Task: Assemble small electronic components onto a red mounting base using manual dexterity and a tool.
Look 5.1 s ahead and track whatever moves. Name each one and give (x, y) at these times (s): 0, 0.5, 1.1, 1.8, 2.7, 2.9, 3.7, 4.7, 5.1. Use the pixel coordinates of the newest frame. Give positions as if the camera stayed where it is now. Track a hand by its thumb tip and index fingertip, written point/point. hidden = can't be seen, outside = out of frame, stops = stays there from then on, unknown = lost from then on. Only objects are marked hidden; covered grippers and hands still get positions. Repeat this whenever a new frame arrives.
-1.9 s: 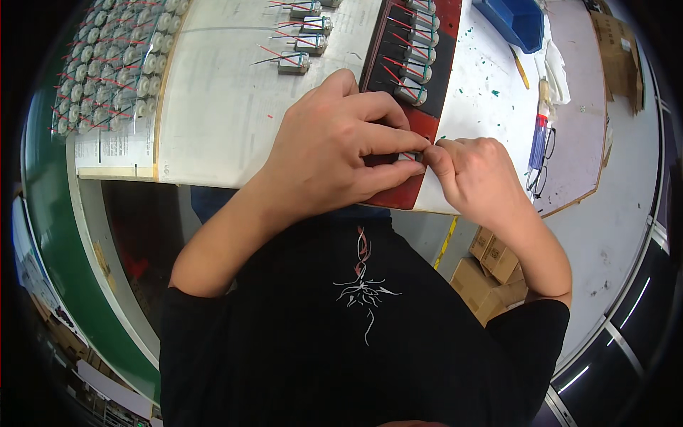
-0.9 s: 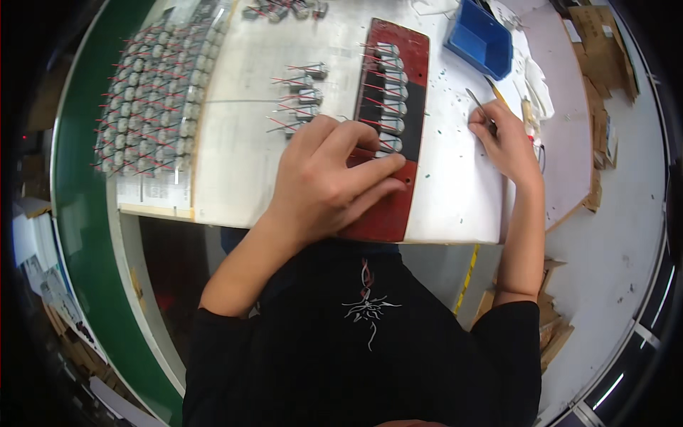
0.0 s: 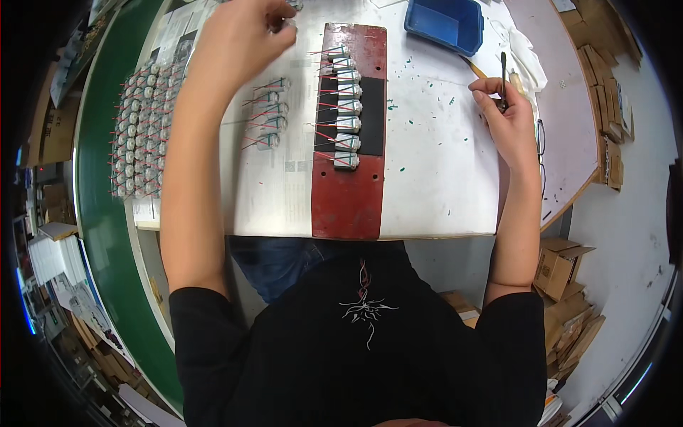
dark-handled flat screwdriver: (504, 88) (525, 100) (449, 196) (408, 162) (399, 164) (402, 164) (402, 184) (404, 189) (490, 87)
small silver motor with wires: (292, 6) hidden hidden (363, 197) (363, 196) (363, 195) (373, 195) (373, 198) (356, 190)
left hand: (289, 32)/(288, 24) (351, 198)/(356, 178) (363, 223)/(361, 210) (358, 206)/(353, 190) (363, 202)/(357, 184) (367, 200)/(361, 181) (369, 202)/(373, 180) (371, 204)/(375, 186) (350, 197)/(352, 181)
right hand: (477, 95)/(475, 87) (485, 96)/(482, 93) (382, 207)/(384, 198) (380, 193)/(384, 184) (383, 191)/(389, 185) (380, 192)/(388, 188) (396, 184)/(419, 182) (407, 184)/(425, 184) (469, 102)/(472, 93)

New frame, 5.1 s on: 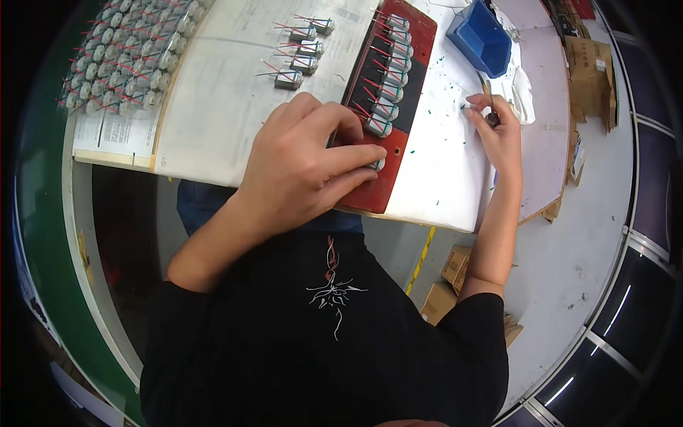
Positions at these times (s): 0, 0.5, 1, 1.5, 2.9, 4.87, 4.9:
dark-handled flat screwdriver: (491, 107) (475, 105) (488, 105) (500, 103) (393, 224) (425, 160) (426, 160)
small silver motor with wires: (376, 163) (380, 149) stops
small silver motor with wires: hidden hidden hidden hidden (375, 166) (376, 181) (377, 181)
left hand: (364, 169)/(375, 153) (353, 85)/(360, 66) outside outside (344, 262)/(350, 252) (365, 195)/(369, 170) (366, 195)/(370, 170)
right hand: (468, 112)/(473, 105) (464, 107)/(470, 105) (475, 104)/(475, 101) (482, 101)/(481, 97) (354, 262)/(360, 250) (389, 186)/(396, 175) (389, 186)/(397, 176)

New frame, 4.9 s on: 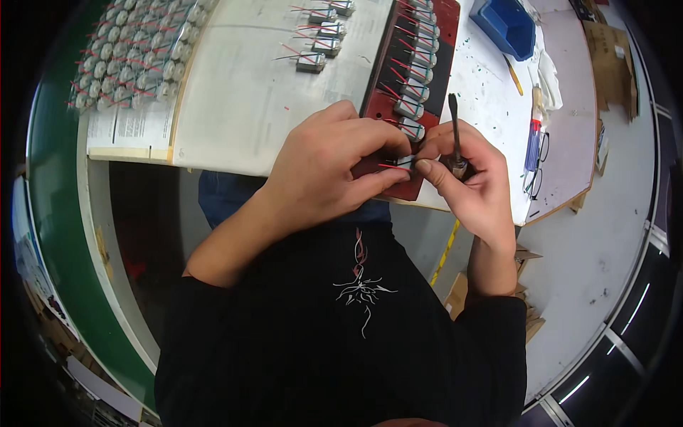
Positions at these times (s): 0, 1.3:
dark-handled flat screwdriver: (457, 142) (426, 159)
left hand: (394, 178)/(398, 152) (401, 172)/(416, 150)
right hand: (418, 169)/(426, 158) (430, 154)/(452, 163)

